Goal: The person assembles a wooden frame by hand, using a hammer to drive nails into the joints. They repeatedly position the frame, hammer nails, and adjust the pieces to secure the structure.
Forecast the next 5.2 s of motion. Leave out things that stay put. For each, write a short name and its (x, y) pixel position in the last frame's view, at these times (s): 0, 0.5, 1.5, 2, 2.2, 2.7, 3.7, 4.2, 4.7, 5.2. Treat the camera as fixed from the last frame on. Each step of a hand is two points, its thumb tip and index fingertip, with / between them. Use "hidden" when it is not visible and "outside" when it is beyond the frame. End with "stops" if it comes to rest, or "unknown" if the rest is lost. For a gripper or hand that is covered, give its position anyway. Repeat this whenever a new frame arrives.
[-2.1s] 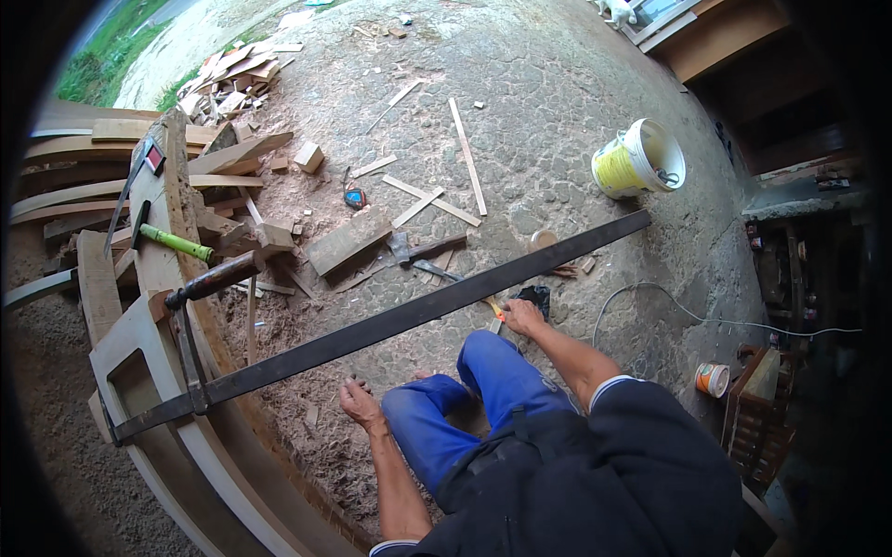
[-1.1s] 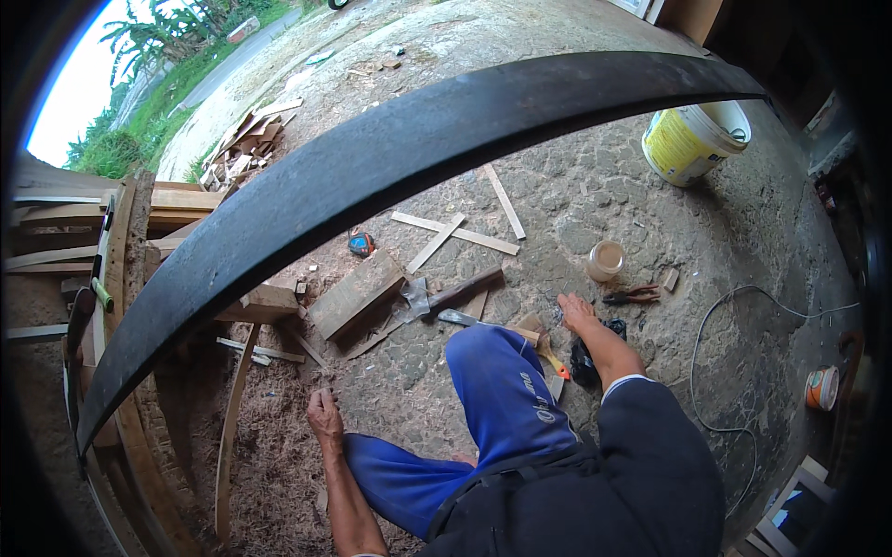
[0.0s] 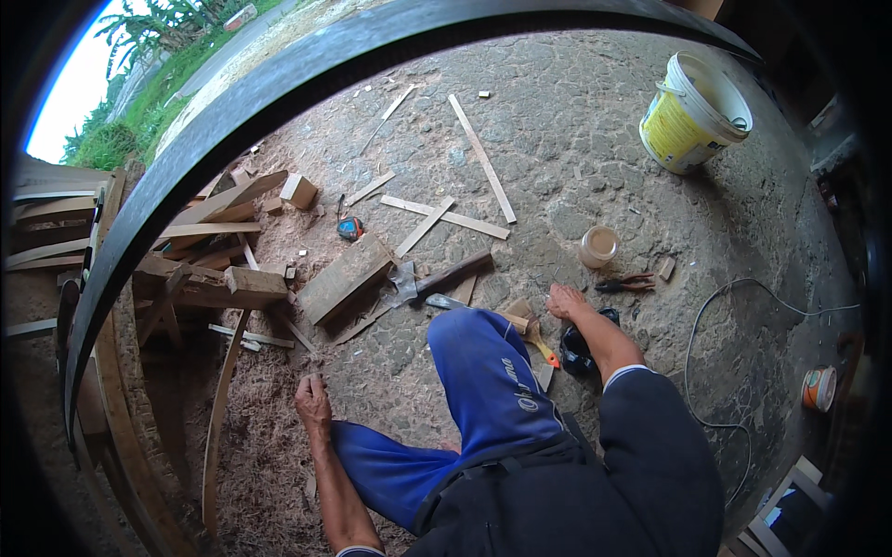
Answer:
handful of small nails: (549, 297) (470, 321) (436, 335) (430, 371) (429, 369) (429, 367) (428, 369) (408, 363) (384, 357) (219, 436)
left hand: (315, 374)/(323, 380) (422, 309)/(460, 292) (397, 321)/(446, 289) (388, 349)/(428, 323) stops
right hand: (550, 298)/(553, 299) (492, 309)/(490, 314) (548, 297)/(545, 298) (554, 302)/(556, 302) (545, 300)/(551, 308) (546, 300)/(549, 303) (541, 312)/(549, 307) (547, 304)/(550, 306) (433, 328)/(432, 323) (304, 402)/(313, 406)

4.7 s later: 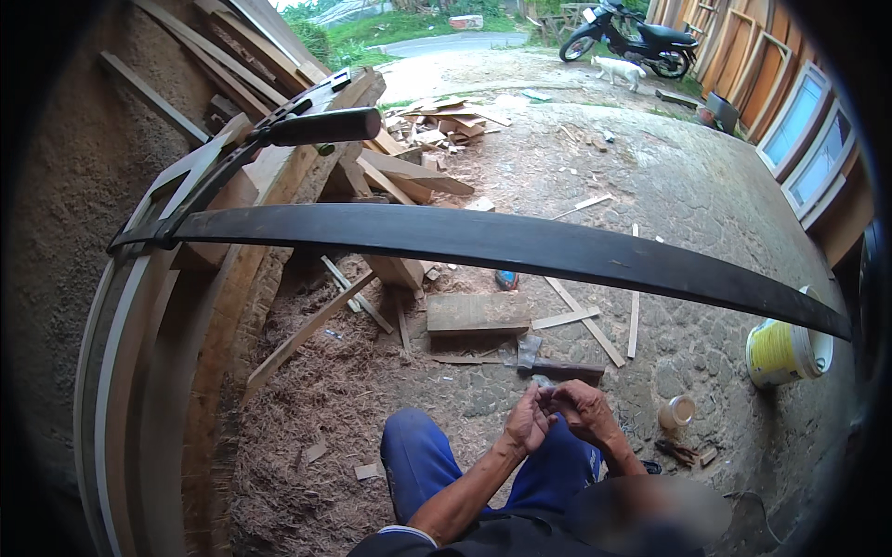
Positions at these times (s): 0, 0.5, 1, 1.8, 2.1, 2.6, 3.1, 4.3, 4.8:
handful of small nails: (544, 402) (467, 413) (417, 475) outside outside outside outside outside (200, 256)
left hand: (529, 384)/(552, 389) (458, 399)/(475, 395) (401, 468)/(412, 459) outside outside outside outside outside (210, 268)/(218, 269)
right hand: (558, 402)/(559, 397) (465, 398)/(464, 405) (434, 430)/(441, 463) (646, 499)/(649, 492) (652, 495)/(654, 489) (635, 431)/(638, 427) (632, 428)/(638, 424) outside (174, 227)/(223, 198)

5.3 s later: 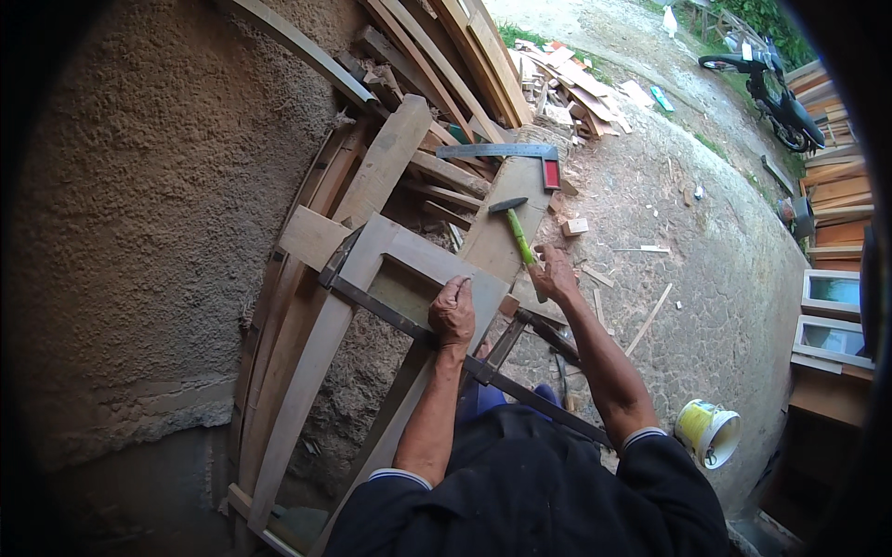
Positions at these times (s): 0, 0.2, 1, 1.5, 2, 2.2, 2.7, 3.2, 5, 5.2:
small hammer with green handle: (519, 234) (519, 237) (499, 285) (495, 289) (494, 283) (492, 290) (494, 289) (499, 286) (494, 272) (497, 262)
handful of small nails: (464, 281) (466, 282) (469, 281) (471, 279) (454, 279) (454, 279) (457, 279) (459, 278) (471, 309) (462, 300)
left hand: (466, 281)/(464, 279) (467, 283)/(465, 280) (470, 284)/(469, 280) (473, 282)/(472, 277) (457, 278)/(454, 275) (456, 279)/(454, 276) (459, 278)/(456, 275) (460, 277)/(458, 276) (470, 307)/(472, 303) (463, 301)/(462, 298)
right hand: (530, 263)/(539, 248) (522, 266)/(531, 260) (534, 329)/(517, 290) (536, 331)/(516, 293) (533, 332)/(512, 292) (533, 334)/(513, 295) (529, 333)/(511, 294) (536, 330)/(516, 293) (480, 300)/(483, 304) (492, 300)/(492, 288)

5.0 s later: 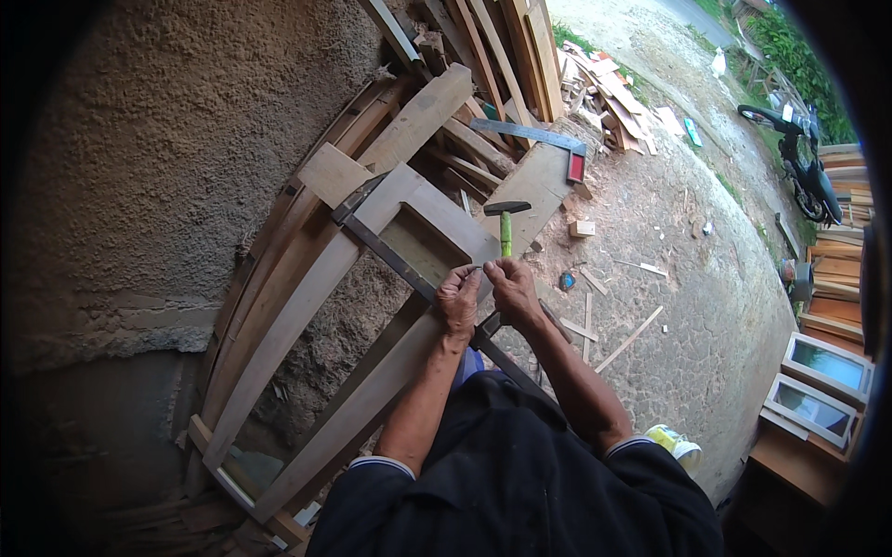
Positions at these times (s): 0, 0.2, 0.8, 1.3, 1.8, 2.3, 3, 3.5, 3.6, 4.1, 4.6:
small hammer with green handle: (506, 237) (510, 228) (530, 249) (497, 261) (500, 256) (501, 257) (502, 255) (514, 251) (515, 244) (520, 231) (516, 215)
handful of small nails: (475, 269) (468, 259) (471, 251) (473, 249) (462, 250) (460, 249) (461, 249) (462, 247) (467, 253) (491, 279) (482, 260)
left hand: (475, 267)/(477, 263) (469, 259)/(468, 257) (474, 252)/(470, 248) (474, 253)/(472, 251) (462, 247)/(460, 245) (458, 245)/(456, 243) (460, 246)/(459, 244) (466, 243)/(465, 248) (484, 249)/(485, 253) (468, 247)/(499, 263) (482, 264)/(477, 257)
right hand: (487, 261)/(487, 267) (498, 264)/(499, 253) (531, 301)/(535, 266) (526, 309)/(516, 271) (529, 307)/(516, 268) (532, 306)/(518, 267) (529, 306)/(515, 265) (527, 304)/(519, 264) (522, 300)/(515, 269) (505, 273)/(506, 275) (497, 252)/(503, 255)

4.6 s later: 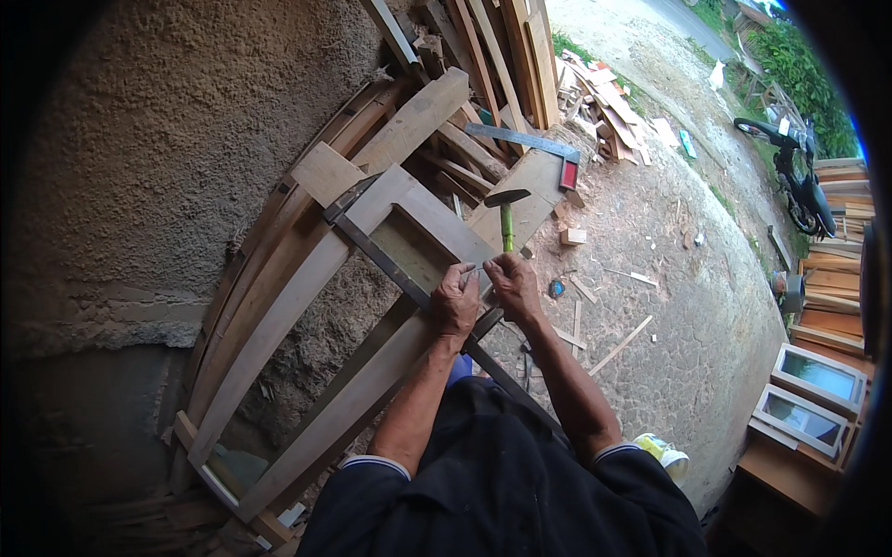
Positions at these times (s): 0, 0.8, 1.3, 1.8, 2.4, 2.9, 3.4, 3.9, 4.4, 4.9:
small hammer with green handle: (507, 226) (494, 215) (502, 250) (498, 265) (496, 266) (494, 265) (504, 269) (498, 263) (501, 263) (463, 222)
handful of small nails: (471, 270) (475, 261) (476, 259) (475, 256) (473, 258) (451, 253) (451, 254) (451, 254) (452, 254) (437, 237)
left hand: (471, 274)/(467, 267) (477, 263)/(472, 262) (475, 260)/(474, 258) (475, 258)/(472, 255) (473, 259)/(470, 257) (452, 249)/(450, 250) (453, 251)/(452, 252) (454, 250)/(452, 251) (455, 249)/(455, 254) (463, 240)/(471, 254)
right hand: (486, 263)/(493, 266) (481, 260)/(487, 259) (518, 298)/(519, 260) (520, 318)/(514, 277) (521, 321)/(512, 279) (522, 318)/(512, 275) (524, 316)/(516, 276) (523, 318)/(514, 277) (522, 315)/(512, 276) (471, 276)/(471, 275)

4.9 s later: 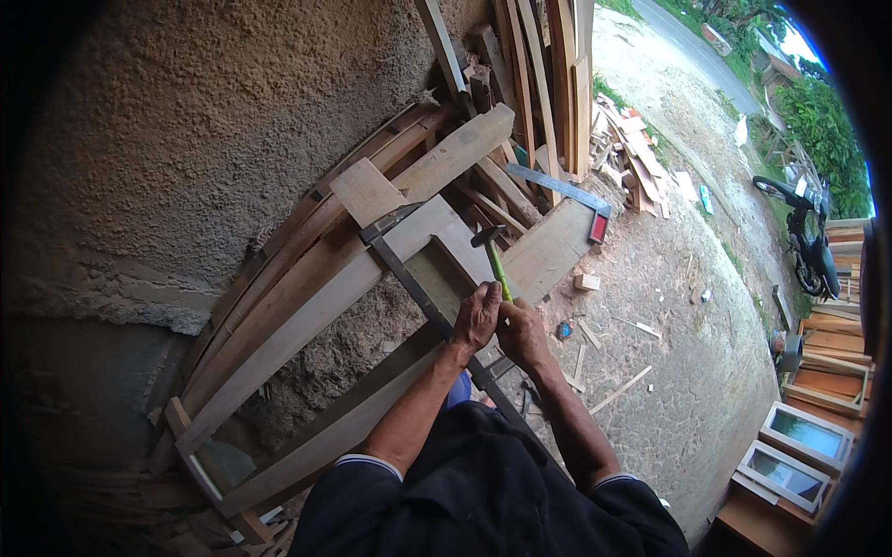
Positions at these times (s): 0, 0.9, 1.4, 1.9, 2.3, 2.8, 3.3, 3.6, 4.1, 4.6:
small hammer with green handle: (496, 263) (475, 209) (488, 207) (488, 223) (463, 228) (465, 222) (466, 228) (464, 228) (465, 227) (477, 224)
handful of small nails: (469, 273) (446, 240) (438, 226) (442, 226) (444, 224) (434, 220) stops
left hand: (496, 282)/(499, 295) (446, 242)/(446, 241) (438, 226)/(436, 224) (439, 226)/(439, 224) (443, 225)/(441, 226) (437, 222)/(435, 221) (430, 217)/(428, 215) stops
right hand: (497, 316)/(497, 315) (458, 233)/(458, 239) (473, 237)/(478, 222) (492, 272)/(499, 234) (486, 279)/(480, 240) (489, 277)/(482, 235) (487, 277)/(480, 236) (489, 275)/(478, 234) (488, 276)/(477, 233) (495, 278)/(484, 236)

